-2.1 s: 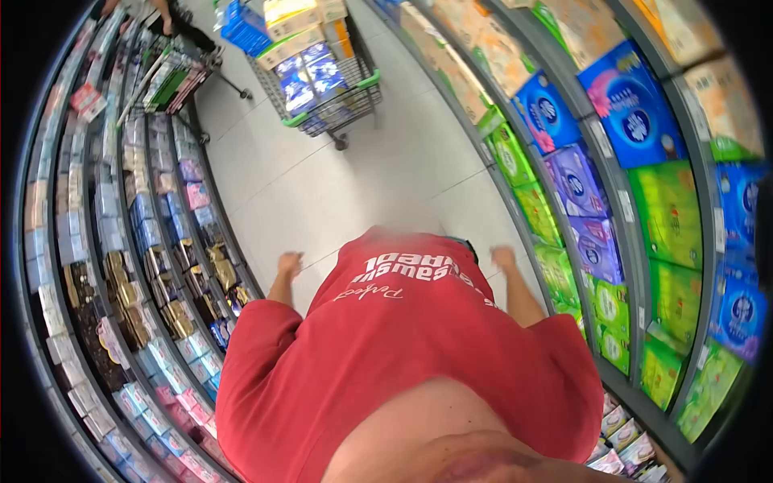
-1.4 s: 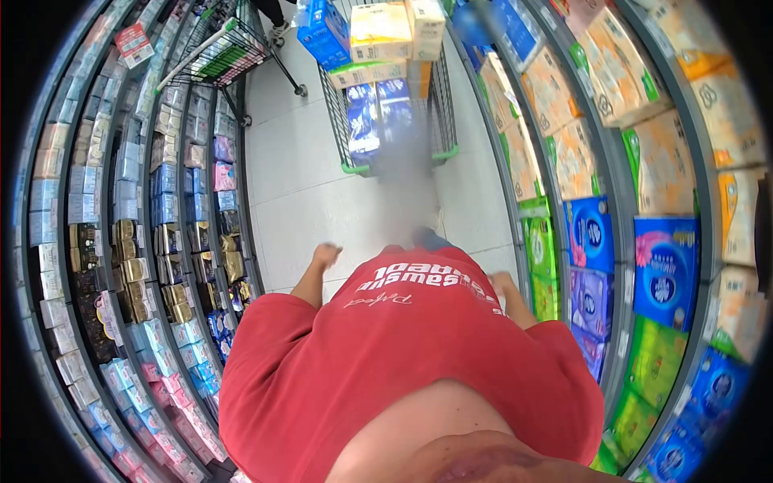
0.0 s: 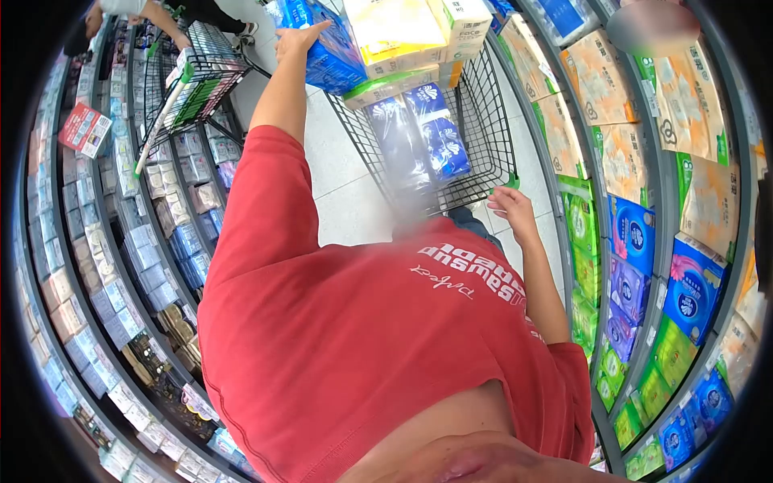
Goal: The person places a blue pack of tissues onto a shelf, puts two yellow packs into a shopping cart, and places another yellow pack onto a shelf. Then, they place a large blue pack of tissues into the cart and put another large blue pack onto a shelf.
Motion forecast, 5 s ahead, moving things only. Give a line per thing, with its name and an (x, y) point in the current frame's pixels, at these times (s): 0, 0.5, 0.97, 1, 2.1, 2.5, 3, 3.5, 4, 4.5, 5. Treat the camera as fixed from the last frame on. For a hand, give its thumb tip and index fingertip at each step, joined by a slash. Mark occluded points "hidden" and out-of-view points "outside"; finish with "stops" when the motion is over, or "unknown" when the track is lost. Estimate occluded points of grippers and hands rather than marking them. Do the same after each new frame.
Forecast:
blue Vinda tissue pack: (325, 48) (314, 52) (291, 100) (295, 105) (622, 227) (683, 394) (659, 468) (676, 442) stops
left hand: (329, 26)/(275, 34) (299, 41)/(276, 48) (230, 125)/(238, 111) (231, 131)/(241, 115) (656, 232)/(648, 214) (687, 414)/(706, 389) unknown
right hand: (498, 193)/(494, 190) (463, 155)/(458, 157) (369, 116)/(357, 123) (369, 111)/(354, 118) (642, 311)/(637, 281) (667, 432)/(672, 411) unknown

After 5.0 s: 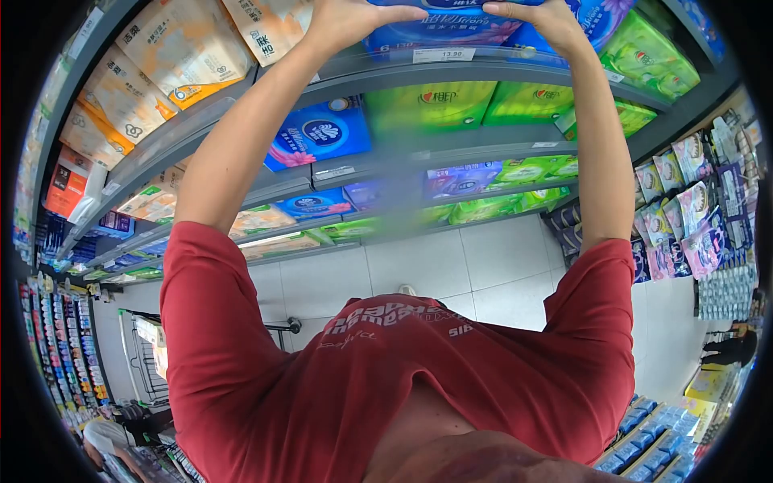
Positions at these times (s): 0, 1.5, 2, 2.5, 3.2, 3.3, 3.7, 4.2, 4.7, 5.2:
blue Vinda tissue pack: (443, 18) (401, 56) hidden hidden outside stops
left hand: (427, 10)/outside (405, 7)/outside unknown

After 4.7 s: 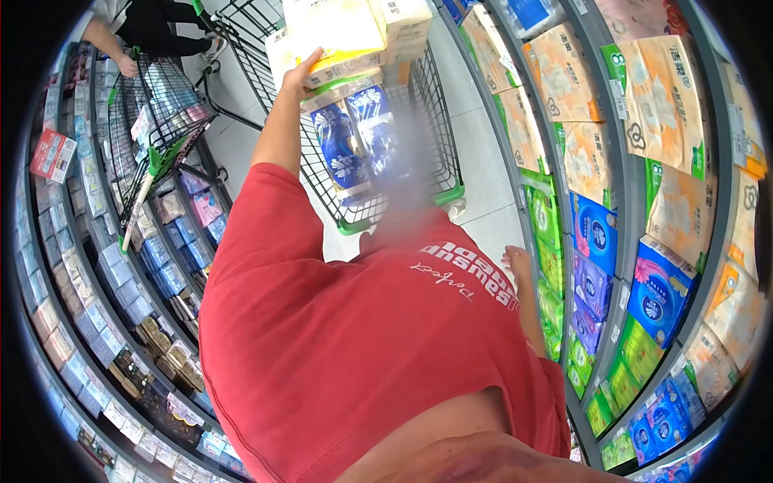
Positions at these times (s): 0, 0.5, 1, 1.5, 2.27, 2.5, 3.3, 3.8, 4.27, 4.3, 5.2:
yellow tissue pack with orange trim: (336, 33) (327, 51) (364, 130) (420, 95) hidden hidden hidden hidden hidden hidden hidden
wire shopping cart with green corners: (362, 133) (362, 133) (362, 133) (362, 133) (362, 133) (362, 133) (362, 133) (362, 133) (362, 133) (362, 133) (359, 102)
left hand: (319, 50)/(312, 63) (323, 75)/(326, 81) (336, 188)/(337, 171) (349, 124)/(367, 105) unknown
right hand: (506, 247)/(506, 248) (485, 186)/(486, 184) (391, 178)/(393, 148) (482, 175)/(506, 126) unknown

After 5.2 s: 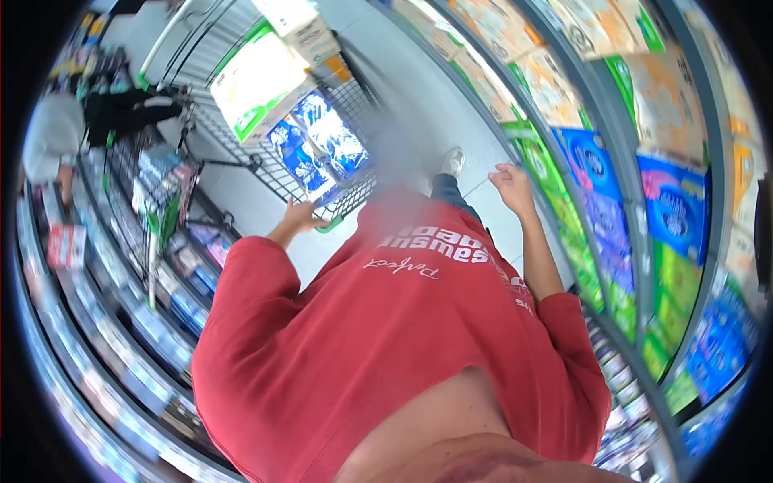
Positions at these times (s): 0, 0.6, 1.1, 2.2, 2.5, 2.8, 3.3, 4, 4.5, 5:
yellow tissue 8-pack with green trim: (258, 82) (258, 82) (258, 82) (296, 102) (300, 102) (300, 102) (283, 110) (242, 397) outside (542, 277)
wire shopping cart with green corners: (284, 115) (302, 116) (303, 113) (343, 105) stops
left hand: (328, 228)/(318, 208) (323, 220)/(334, 219) (379, 208)/(386, 201) (263, 87)/(267, 83) (266, 83)/(272, 77) (267, 78)/(274, 78) (229, 100)/(243, 76) (96, 314)/(98, 403) unknown
right hand: (491, 175)/(498, 168) (467, 287)/(475, 282) (414, 332)/(420, 330) (303, 135)/(327, 139) (306, 131)/(327, 135) (304, 133)/(323, 135) (300, 151)/(328, 143) (346, 326)/(444, 367) outside (478, 331)/(541, 323)

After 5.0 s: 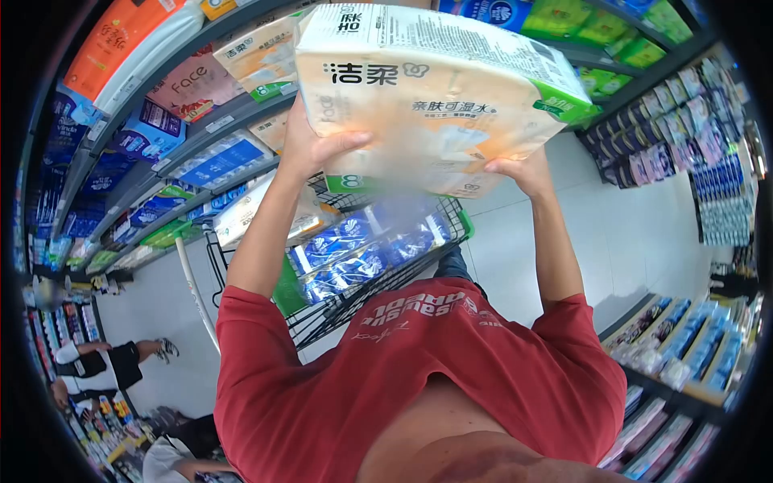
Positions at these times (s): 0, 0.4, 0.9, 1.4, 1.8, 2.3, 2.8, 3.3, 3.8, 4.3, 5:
yellow tissue 8-pack with green trim: (435, 103) (439, 33) (394, 22) (390, 20) (396, 16) (389, 23) (396, 22) stops
yellow tissue 6-pack with green trim: (251, 213) (251, 213) (251, 213) (251, 213) (251, 213) (251, 213) (251, 213) (251, 213) (231, 233) (235, 227) (150, 237)
left hand: (368, 137)/(345, 82) (410, 64)/(393, 41) (362, 41)/(349, 30) (365, 46)/(351, 40) (378, 26)/(352, 17) (368, 24)/(343, 19) (397, 100)/(391, 98) (290, 265)/(275, 260) (234, 237)/(214, 215) (238, 237)/(229, 211) (181, 257)/(162, 215)
right hand: (488, 162)/(499, 120) (483, 61)/(480, 38) (438, 25)/(436, 10) (432, 30)/(433, 11) (434, 29)/(443, 8) (427, 31)/(445, 24) (437, 67)/(442, 57) (360, 230)/(362, 221) (287, 213)/(288, 165) (286, 212)/(276, 179) (170, 186)/(155, 111)

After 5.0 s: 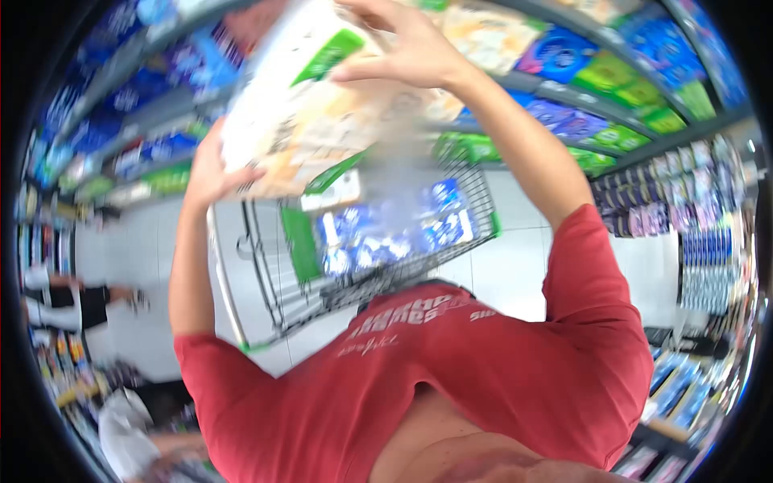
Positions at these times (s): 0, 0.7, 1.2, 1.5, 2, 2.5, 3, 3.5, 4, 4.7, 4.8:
yellow tissue 6-pack with green trim: (316, 103) (507, 149) (625, 164) (660, 156) (687, 90) (660, 33) (639, 17) (632, 13) (630, 17) hidden hidden
left hand: (258, 170)/(247, 119) (473, 176)/(466, 125) (620, 160)/(608, 134) (655, 155)/(642, 130) (681, 98)/(678, 70) (651, 35)/(652, 14) (630, 26)/(628, 4) (626, 16)/outside (624, 13)/outside (628, 36)/(626, 15) (610, 69)/(604, 66)
right hand: (339, 73)/(343, 1) (525, 178)/(535, 160) (629, 189)/(629, 178) (665, 179)/(666, 167) (687, 109)/(692, 95) (663, 47)/(670, 36) (640, 33)/(647, 22) (638, 27)/(641, 19) (634, 27)/(645, 31) (635, 52)/(646, 48) (616, 76)/(620, 71)

